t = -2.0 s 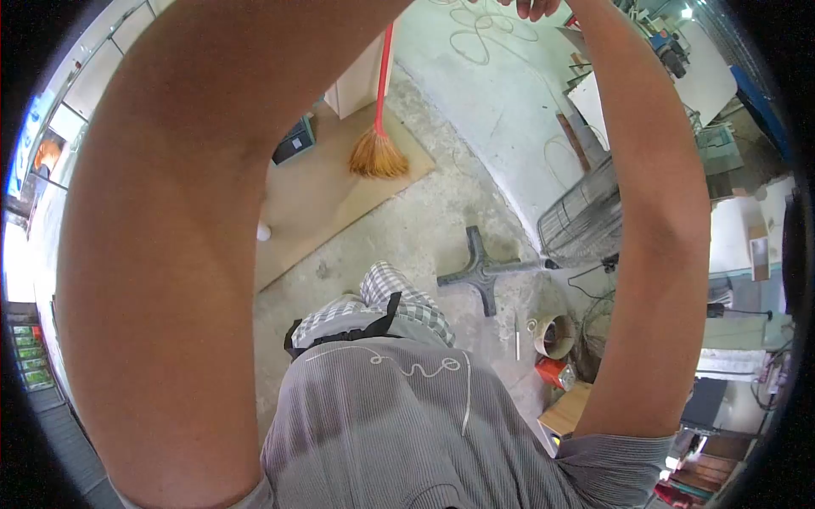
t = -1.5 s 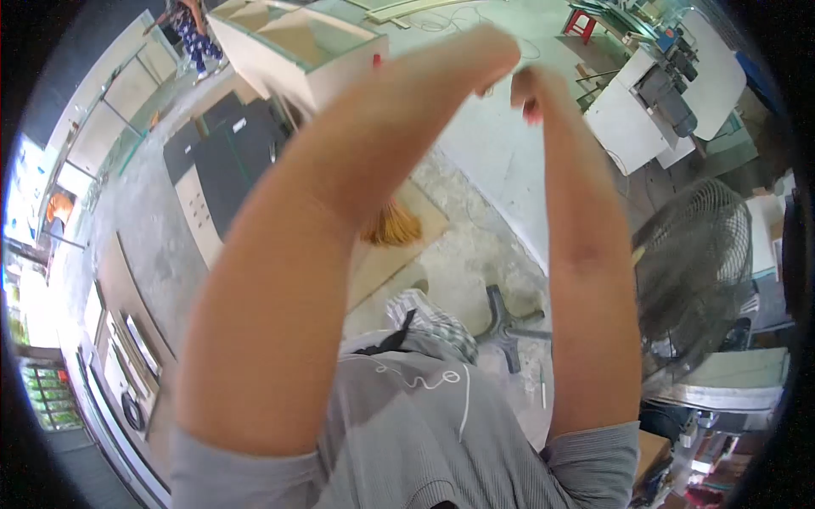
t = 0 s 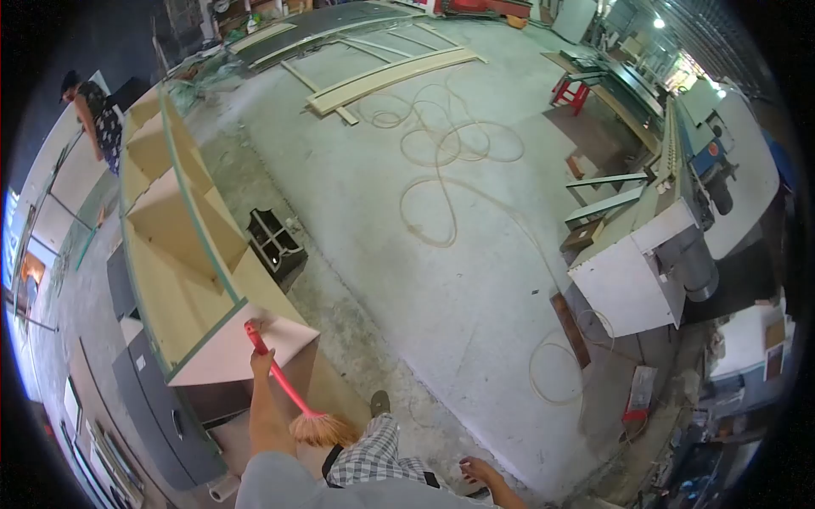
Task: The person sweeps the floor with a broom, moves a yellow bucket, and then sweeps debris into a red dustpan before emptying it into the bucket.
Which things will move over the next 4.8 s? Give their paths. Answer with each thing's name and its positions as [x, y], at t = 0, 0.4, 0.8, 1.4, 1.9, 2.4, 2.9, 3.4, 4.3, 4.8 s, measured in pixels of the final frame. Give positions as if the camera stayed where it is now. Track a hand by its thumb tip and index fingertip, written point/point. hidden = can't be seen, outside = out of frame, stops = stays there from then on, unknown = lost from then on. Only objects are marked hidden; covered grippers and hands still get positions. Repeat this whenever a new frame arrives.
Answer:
straw broom with red handle: [290, 392] [331, 390] [453, 302] [522, 189] [503, 109] [481, 80] [486, 62] [499, 42] [521, 53] [519, 48]
left hand: [275, 349]/[266, 349] [346, 370]/[340, 363] [525, 319]/[536, 305] [524, 167]/[515, 162] [508, 97]/[504, 110] [508, 74]/[508, 75] [508, 57]/[509, 58] [498, 23]/[495, 26] [481, 20]/[479, 22] [490, 20]/[488, 21]
right hand: [461, 467]/[461, 464] [463, 413]/[458, 413] [484, 300]/[474, 312] [546, 173]/[538, 173] [545, 99]/[537, 100] [546, 84]/[542, 85] [543, 65]/[539, 65] [525, 38]/[524, 40] stops

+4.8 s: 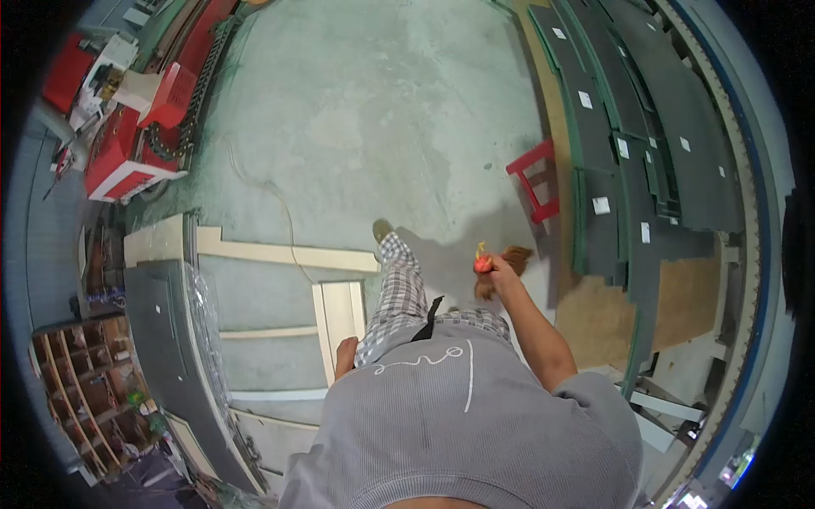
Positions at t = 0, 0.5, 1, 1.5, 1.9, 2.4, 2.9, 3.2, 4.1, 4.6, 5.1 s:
straw broom with red handle: [492, 268] [357, 67] [433, 55] [390, 12] outside [464, 0] outside outside outside outside outside
left hand: [357, 342]/[357, 344] [243, 205]/[244, 209] [275, 172]/[276, 176] [276, 42]/[276, 49] [305, 52]/[306, 56] outside outside outside outside outside outside
right hand: [486, 252]/[484, 255] [366, 77]/[365, 80] [424, 62]/[425, 65] [377, 18]/[378, 20] outside [451, 0]/[447, 1] outside outside outside outside outside

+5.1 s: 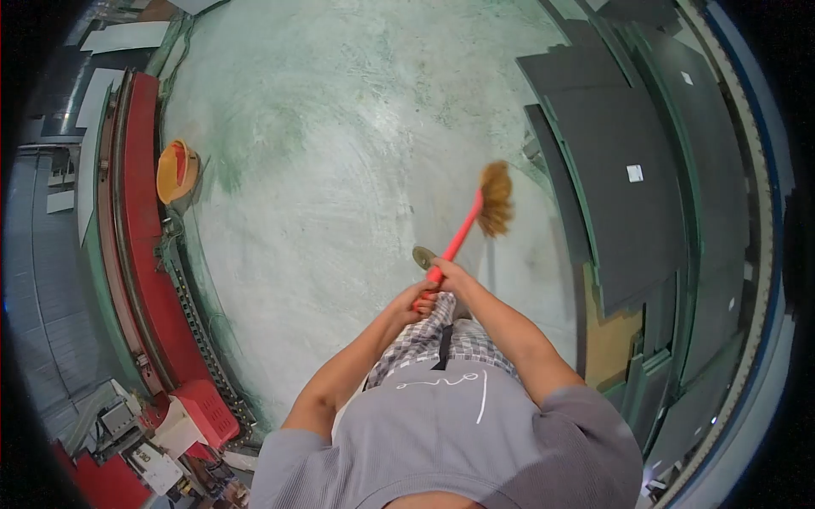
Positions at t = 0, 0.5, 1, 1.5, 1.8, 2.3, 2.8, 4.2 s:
straw broom with red handle: [466, 227] [361, 151] [427, 115] [326, 54] [373, 20] [435, 34] [343, 15] outside
left hand: [436, 283]/[430, 292] [393, 229]/[394, 232] [410, 142]/[404, 150] [346, 82]/[346, 88] [389, 58]/[390, 62] [420, 47]/[415, 49] [384, 34]/[382, 38] outside
right hand: [431, 260]/[431, 263] [376, 196]/[382, 201] [418, 146]/[418, 152] [331, 94]/[334, 98] [376, 57]/[380, 60] [420, 63]/[420, 68] [354, 45]/[358, 47] outside

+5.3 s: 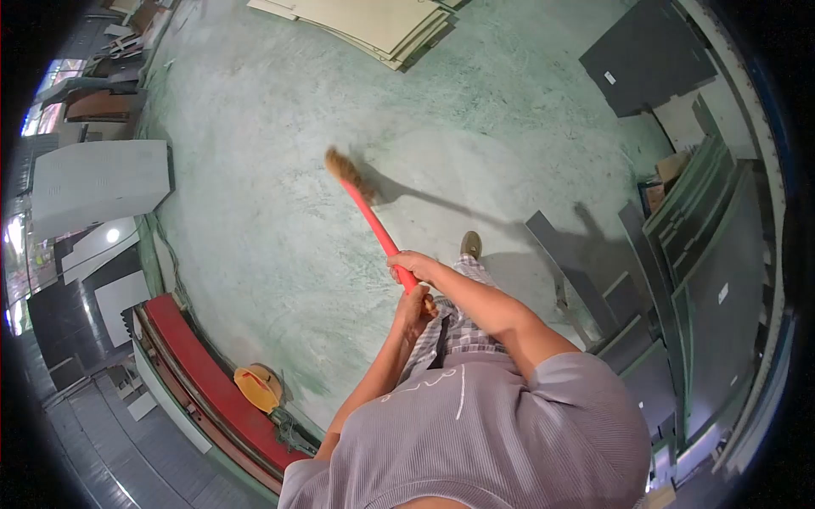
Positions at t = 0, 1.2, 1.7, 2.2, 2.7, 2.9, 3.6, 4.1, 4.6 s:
straw broom with red handle: [368, 214] [422, 110] [271, 129] [284, 117] [226, 185] [221, 171] [255, 202] [203, 211] [244, 89]
left hand: [428, 287]/[426, 289] [410, 166]/[408, 173] [323, 141]/[327, 147] [298, 122]/[300, 125] [252, 144]/[258, 145] [250, 130]/[262, 129] [266, 191]/[269, 195] [227, 181]/[229, 184] [243, 93]/[243, 98]
right hand: [388, 264]/[392, 265] [406, 164]/[408, 171] [310, 153]/[315, 154] [317, 136]/[321, 137] [256, 169]/[261, 167] [255, 150]/[260, 148] [279, 201]/[283, 201] [227, 199]/[231, 198] [262, 100]/[265, 101]

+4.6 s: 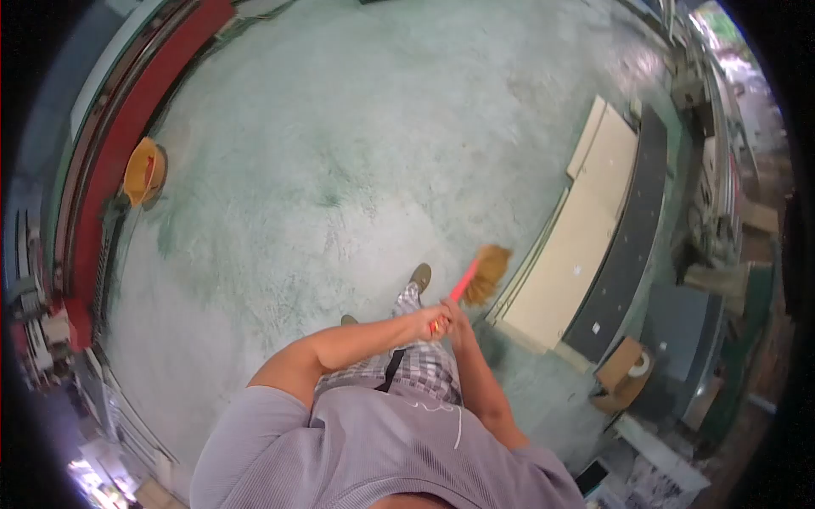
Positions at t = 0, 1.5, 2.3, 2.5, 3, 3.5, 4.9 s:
straw broom with red handle: [463, 282] [517, 159] [548, 82] [579, 125] [543, 59] [577, 53] [594, 25]
left hand: [450, 314]/[442, 316] [511, 177]/[505, 179] [557, 131]/[555, 134] [572, 145]/[569, 146] [559, 89]/[558, 90] [594, 85]/[591, 86] [596, 31]/[594, 32]
right hand: [441, 302]/[439, 310] [484, 181]/[481, 188] [542, 109]/[539, 116] [557, 140]/[553, 145] [530, 80]/[532, 84] [570, 76]/[570, 80] [582, 33]/[582, 36]

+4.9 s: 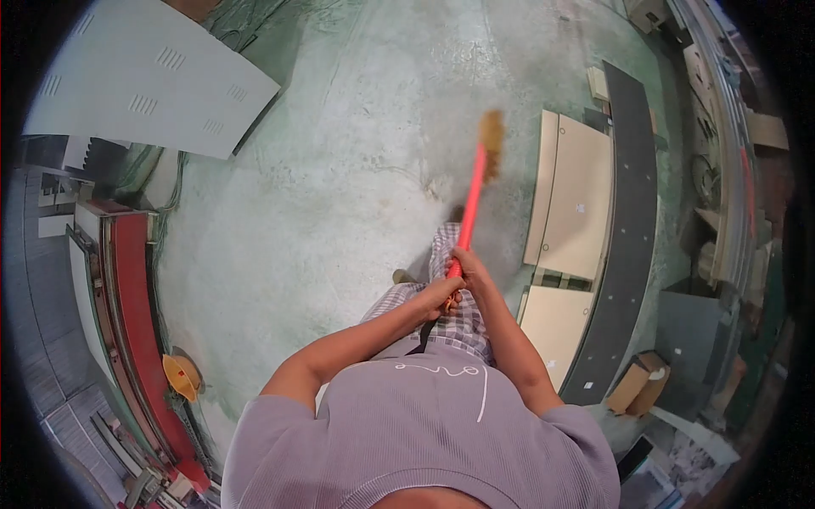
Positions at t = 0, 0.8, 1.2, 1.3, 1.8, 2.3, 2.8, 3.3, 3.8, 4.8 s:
straw broom with red handle: [474, 197] [370, 77] [421, 47] [416, 54] [267, 139] [208, 152] [199, 142] [150, 231] [186, 243] [184, 234]
left hand: [463, 280]/[459, 285] [453, 117]/[454, 125] [448, 81]/[446, 87] [438, 80]/[436, 84] [300, 135]/[303, 140] [240, 129]/[247, 132] [206, 128]/[208, 131] [153, 197]/[157, 196] [164, 173]/[169, 168] [158, 182]/[159, 179]
right hand: [450, 247]/[452, 251] [413, 115]/[419, 119] [431, 73]/[429, 79] [427, 81]/[420, 81] [299, 155]/[304, 157] [239, 147]/[245, 145] [212, 140]/[215, 142] [166, 218]/[170, 216] [184, 198]/[189, 204] [183, 198]/[186, 204]

